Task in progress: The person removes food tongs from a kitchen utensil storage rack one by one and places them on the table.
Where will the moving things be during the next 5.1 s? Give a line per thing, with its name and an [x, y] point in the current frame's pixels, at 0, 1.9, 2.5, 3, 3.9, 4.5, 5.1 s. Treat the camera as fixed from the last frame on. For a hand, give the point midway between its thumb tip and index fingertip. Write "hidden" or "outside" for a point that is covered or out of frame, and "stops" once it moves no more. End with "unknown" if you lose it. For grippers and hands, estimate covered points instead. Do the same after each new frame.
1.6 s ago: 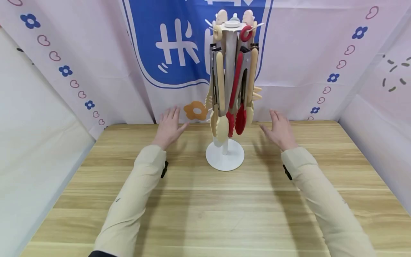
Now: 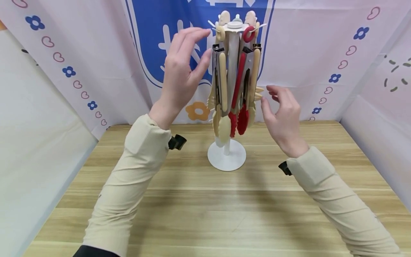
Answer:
red-tipped steel tongs: [241, 84] [241, 84] [246, 82] [257, 88] [281, 110] [284, 127] [282, 148]
right hand: [259, 92] [234, 98] [237, 98] [246, 105] [272, 120] [276, 130] [275, 149]

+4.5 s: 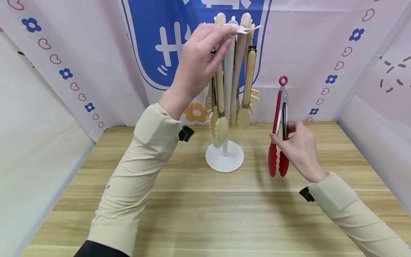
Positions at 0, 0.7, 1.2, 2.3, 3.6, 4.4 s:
red-tipped steel tongs: [281, 128] [279, 149] [277, 157] [273, 164] stops
right hand: [273, 131] [272, 150] [270, 159] [266, 164] [264, 107] [254, 89]

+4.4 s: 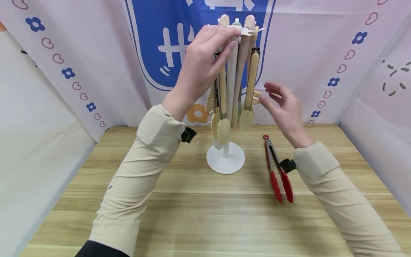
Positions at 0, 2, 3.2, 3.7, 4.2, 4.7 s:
cream-tipped steel tongs: [251, 81] [262, 82] [290, 97] [300, 110] [307, 124] [307, 140]
right hand: [257, 91] [255, 92] [282, 103] [292, 114] [300, 125] [298, 139]

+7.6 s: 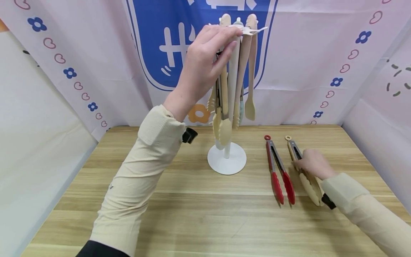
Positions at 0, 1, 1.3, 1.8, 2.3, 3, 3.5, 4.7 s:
beige plastic tongs: [247, 71] [247, 71] [247, 71] [247, 71] [247, 71] [247, 71] [247, 72] [257, 75]
right hand: [292, 165] [268, 108] [263, 98] [256, 88] [247, 80] [239, 81] [238, 79] [248, 81]

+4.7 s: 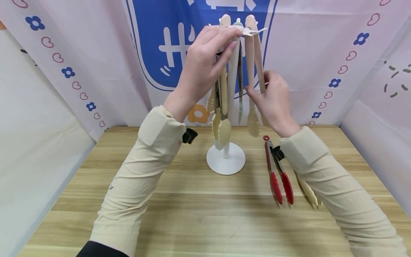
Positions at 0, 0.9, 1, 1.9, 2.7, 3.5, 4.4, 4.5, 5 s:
beige plastic tongs: [256, 76] [268, 71] [269, 72] [290, 89] [310, 97] [323, 107] [333, 122] [333, 124] [335, 139]
right hand: [248, 82] [260, 76] [261, 76] [281, 91] [301, 99] [315, 107] [324, 120] [324, 123] [325, 135]

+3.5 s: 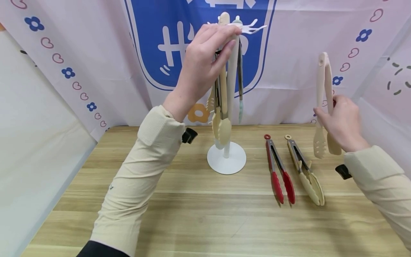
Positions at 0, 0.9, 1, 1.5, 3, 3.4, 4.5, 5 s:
beige plastic tongs: [325, 106] [335, 120] [335, 123] [337, 137] [335, 164] [335, 167] [330, 168] [332, 171]
right hand: [317, 106] [326, 119] [326, 121] [326, 134] [325, 162] [323, 162] [317, 163] [305, 142]

